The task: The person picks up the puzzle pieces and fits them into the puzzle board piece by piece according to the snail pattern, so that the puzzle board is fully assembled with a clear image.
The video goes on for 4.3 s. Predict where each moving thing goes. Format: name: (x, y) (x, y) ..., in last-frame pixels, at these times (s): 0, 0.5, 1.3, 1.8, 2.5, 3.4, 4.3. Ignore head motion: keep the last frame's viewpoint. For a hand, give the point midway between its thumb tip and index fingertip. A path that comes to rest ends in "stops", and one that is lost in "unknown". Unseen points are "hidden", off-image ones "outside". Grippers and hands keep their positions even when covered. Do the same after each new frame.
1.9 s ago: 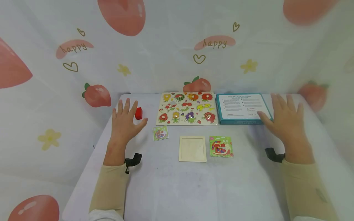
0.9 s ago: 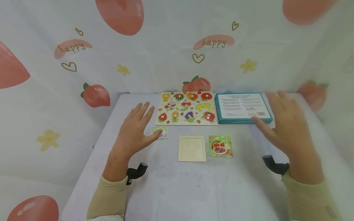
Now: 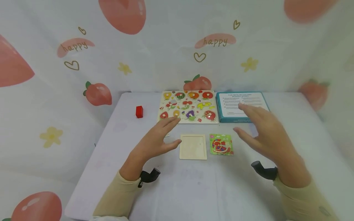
green corner puzzle piece with pink flower: (214, 138) (214, 138) (214, 138) (214, 138) (213, 137) (214, 131) (212, 123)
left hand: (178, 131) (180, 137) (181, 148) (181, 148) unknown
right hand: (235, 119) (224, 124) (214, 131) (212, 139) (212, 139) (214, 135) (212, 126)

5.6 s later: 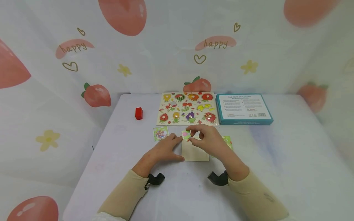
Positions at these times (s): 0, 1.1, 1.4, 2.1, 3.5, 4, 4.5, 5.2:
right hand: (187, 136) (187, 140) (187, 142) (188, 141) (214, 124) (222, 127) (224, 134) (219, 141)

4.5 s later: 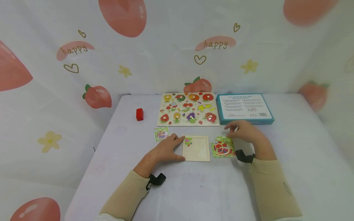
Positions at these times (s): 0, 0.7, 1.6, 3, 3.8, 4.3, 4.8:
green edge puzzle piece with red tab: (223, 139) (222, 139) (221, 139) (212, 126) (199, 131) (195, 138) (195, 141)
right hand: (225, 134) (220, 141) (219, 141) (210, 128) (197, 133) (193, 140) (192, 144)

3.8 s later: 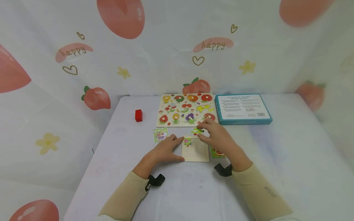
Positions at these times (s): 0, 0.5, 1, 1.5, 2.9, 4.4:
green edge puzzle piece with red tab: (197, 131) (194, 138) (194, 141) stops
right hand: (196, 133) (191, 140) (191, 144) (192, 145) (202, 133) (226, 132)

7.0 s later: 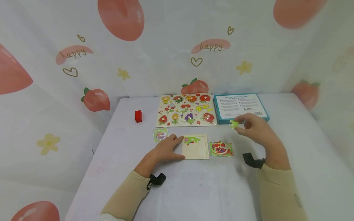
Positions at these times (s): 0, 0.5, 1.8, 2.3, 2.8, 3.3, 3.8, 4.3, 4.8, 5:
light green corner puzzle piece: (234, 124) (230, 122) (205, 129) (203, 133) (202, 138) stops
right hand: (234, 126) (230, 122) (204, 129) (201, 134) (201, 138) (201, 140) (202, 143) (201, 142) (206, 138) (209, 138)

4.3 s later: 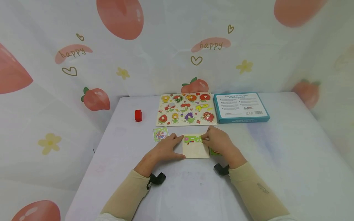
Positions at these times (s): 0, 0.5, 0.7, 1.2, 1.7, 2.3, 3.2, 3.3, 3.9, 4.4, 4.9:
green and red snail shell puzzle piece: (215, 145) (215, 145) (215, 145) (215, 145) (215, 145) (214, 144) (219, 131) (219, 131) (214, 126) (203, 128) (193, 132)
right hand: (201, 141) (206, 137) (209, 137) (214, 143) (213, 147) (213, 147) (218, 134) (218, 133) (213, 128) (202, 129) (192, 135)

